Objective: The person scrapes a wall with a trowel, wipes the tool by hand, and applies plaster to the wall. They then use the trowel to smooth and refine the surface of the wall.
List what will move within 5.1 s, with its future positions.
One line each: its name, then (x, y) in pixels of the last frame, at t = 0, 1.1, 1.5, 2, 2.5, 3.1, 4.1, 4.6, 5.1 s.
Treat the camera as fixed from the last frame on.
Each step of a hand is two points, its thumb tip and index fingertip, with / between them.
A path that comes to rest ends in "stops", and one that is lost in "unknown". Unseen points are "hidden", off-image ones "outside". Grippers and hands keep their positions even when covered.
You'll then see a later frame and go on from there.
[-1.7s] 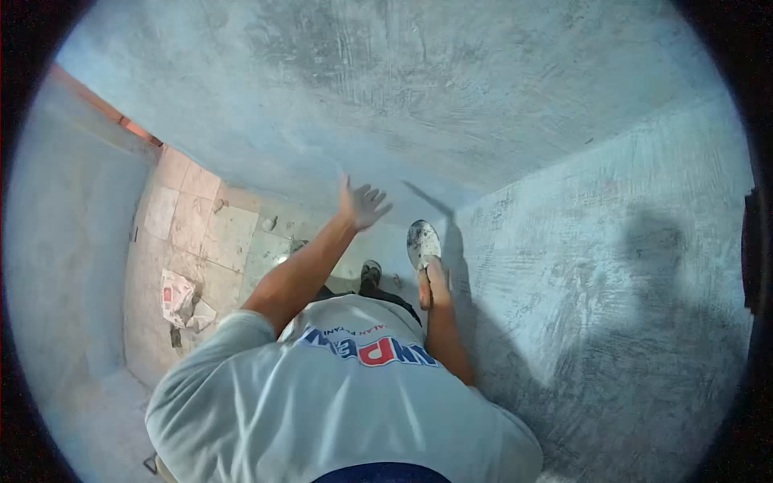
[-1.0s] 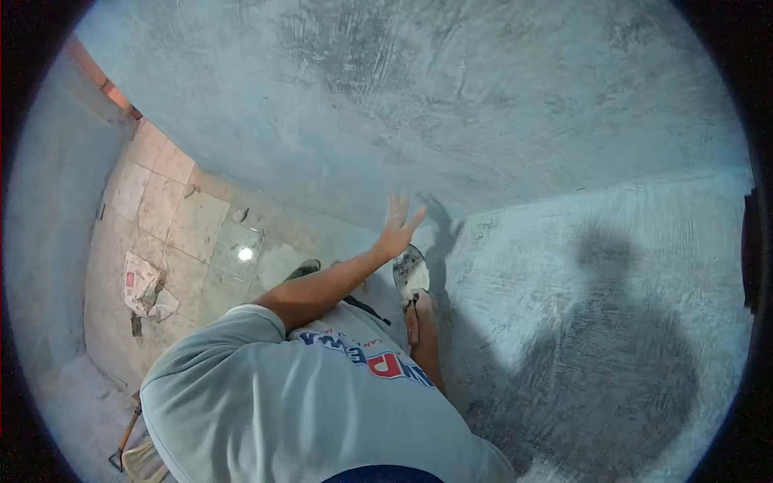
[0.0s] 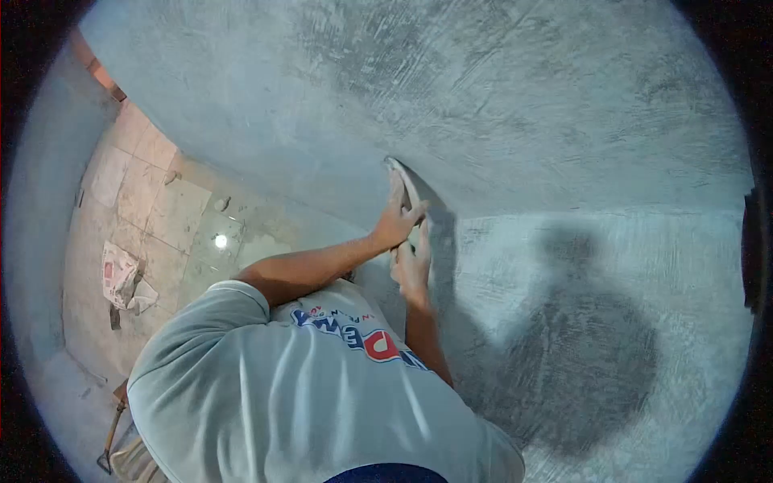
metal trowel with wooden handle: (413, 208) (413, 226) (421, 234) (402, 204) (412, 226) (405, 218) (400, 212) (417, 223) (399, 199)
left hand: (428, 212)/(400, 179) (420, 235)/(405, 190) (432, 241)/(418, 195) (415, 210)/(397, 166) (417, 231)/(406, 186) (408, 226)/(397, 182) (412, 225)/(398, 178) (421, 230)/(406, 184) (415, 214)/(397, 173)
right hand: (404, 239)/(422, 217) (399, 258)/(419, 238) (406, 261)/(431, 242) (390, 236)/(411, 218) (396, 252)/(416, 235) (389, 245)/(409, 230) (386, 242)/(409, 223) (406, 258)/(428, 234) (398, 238)/(416, 215)

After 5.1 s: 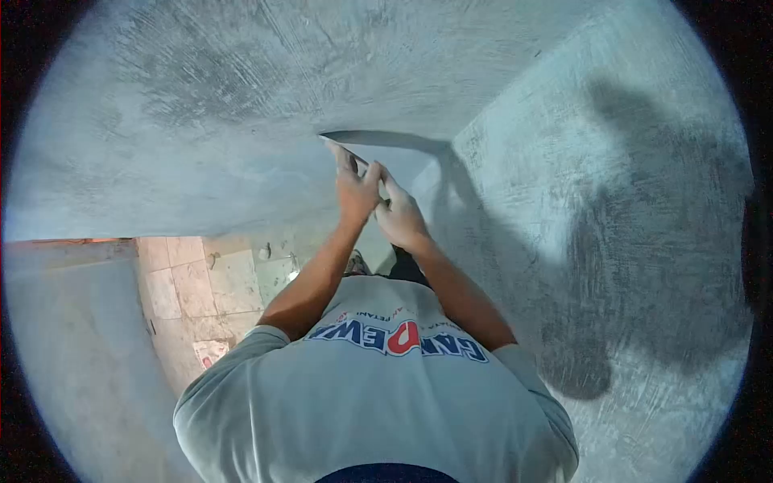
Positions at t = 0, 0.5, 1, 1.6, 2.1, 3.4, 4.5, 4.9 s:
metal trowel with wooden handle: (362, 164) (408, 173) (387, 156) (408, 167) (389, 158) (421, 148) (430, 149) (419, 145)
left hand: (385, 168)/(348, 142) (417, 176)/(369, 136) (406, 160)/(350, 124) (413, 167)/(359, 128) (404, 156)/(345, 125) (434, 151)/(373, 114) (446, 149)/(385, 106) (443, 139)/(379, 104)
right hand: (383, 201)/(388, 167) (412, 212)/(421, 181) (400, 197)/(409, 162) (407, 203)/(416, 168) (404, 193)/(411, 154) (431, 185)/(439, 150) stops

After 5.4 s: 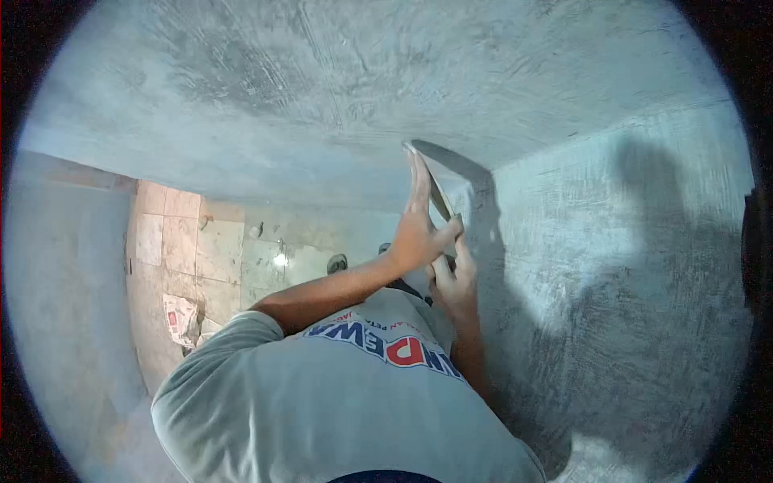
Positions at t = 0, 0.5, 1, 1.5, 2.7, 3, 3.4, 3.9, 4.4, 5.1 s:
metal trowel with wooden handle: (444, 210) (433, 199) (439, 204) (412, 191) (434, 209) (439, 209) (445, 205) (443, 200) (456, 217) (455, 213)
left hand: (450, 209)/(406, 148) (447, 206)/(399, 145) (450, 214)/(407, 148) (426, 198)/(379, 147) (443, 216)/(400, 158) (449, 219)/(407, 165) (457, 210)/(413, 152) (461, 209)/(414, 156) (460, 220)/(423, 169) (460, 221)/(427, 169)
right hand: (434, 252)/(448, 221) (428, 245)/(448, 213) (429, 244)/(445, 211) (419, 225)/(433, 192) (430, 248)/(447, 216) (434, 252)/(449, 220) (438, 242)/(463, 209) (445, 240)/(464, 211) (451, 258)/(471, 225) (447, 255)/(462, 224)

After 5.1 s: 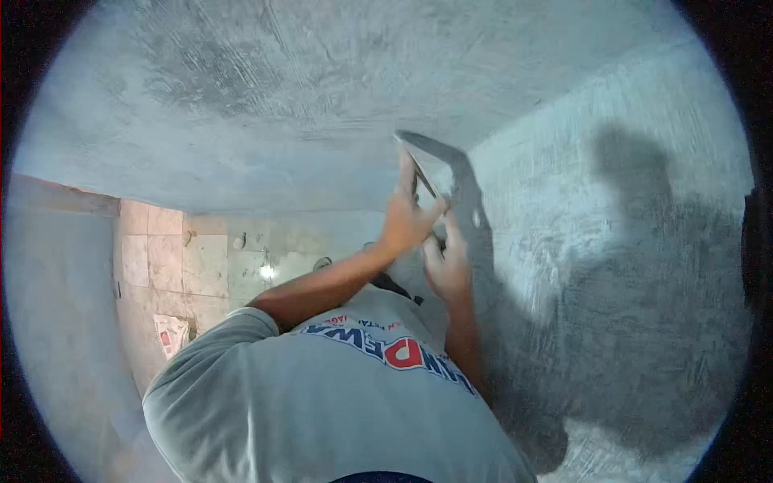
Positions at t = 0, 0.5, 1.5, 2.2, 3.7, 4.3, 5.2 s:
metal trowel with wooden handle: (430, 193) (393, 179) (404, 179) (420, 184) (412, 232) (423, 179) (400, 185)
left hand: (436, 201)/(399, 154) (411, 185)/(370, 146) (424, 184)/(393, 150) (438, 192)/(398, 154) (301, 253)/(293, 238) (290, 235)/(290, 222) (290, 225)/(295, 214)
right hand: (426, 235)/(439, 204) (406, 222)/(419, 186) (415, 220)/(426, 190) (429, 224)/(440, 195) (405, 252)/(421, 213) (421, 237)/(443, 182) (403, 231)/(422, 186)

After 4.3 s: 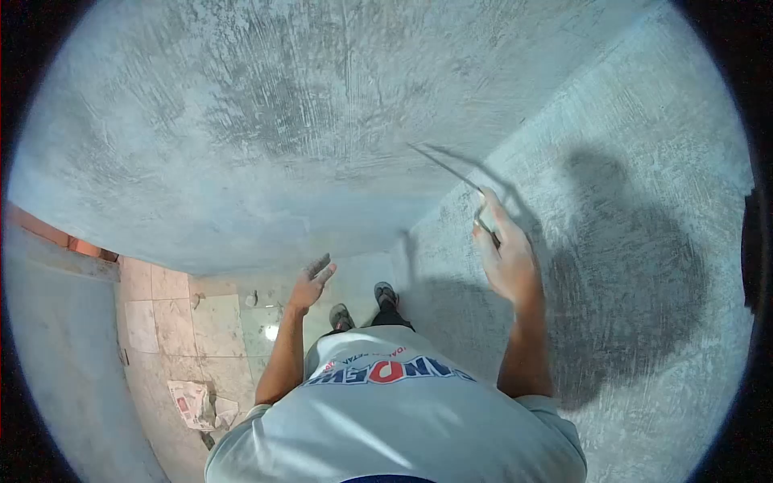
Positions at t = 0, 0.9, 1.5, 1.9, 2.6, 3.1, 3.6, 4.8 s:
metal trowel with wooden handle: (467, 184) (445, 195) (433, 238) (424, 247) (432, 276) (374, 252) (356, 257) (320, 244)
left hand: (334, 266)/(326, 258) (333, 257)/(330, 249) (336, 189)/(296, 163) (336, 220)/(341, 193) (375, 284)/(376, 276) (367, 279)/(371, 278) (360, 292)/(364, 292) (296, 249)/(289, 256)
right hand: (476, 223)/(480, 184) (456, 227)/(461, 193) (444, 276)/(447, 254) (435, 282)/(440, 258) (437, 291)/(429, 293) (366, 273)/(380, 266) (355, 273)/(366, 268) (339, 220)/(332, 222)

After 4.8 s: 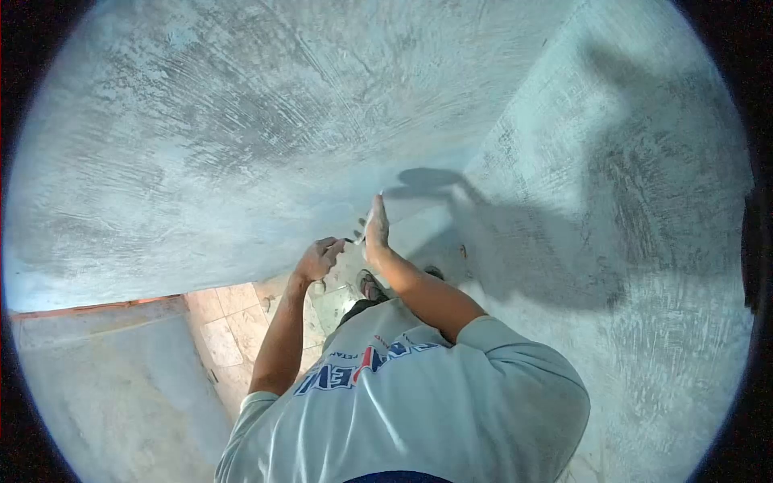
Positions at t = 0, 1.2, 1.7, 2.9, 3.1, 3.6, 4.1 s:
metal trowel with wooden handle: (365, 229) (386, 204) (401, 197) (435, 245) (417, 275) (411, 256) (393, 255)
left hand: (341, 243)/(337, 250) (395, 235)/(398, 244) (400, 224)/(404, 232) (433, 265)/(438, 279) (410, 296)/(416, 307) (408, 277)/(412, 285) (400, 288)/(389, 274)
right hand: (378, 199)/(372, 200) (392, 189)/(380, 217) (407, 179)/(387, 203) (444, 224)/(458, 219) (420, 282)/(428, 252) (397, 262)/(405, 246) (387, 250)/(392, 237)

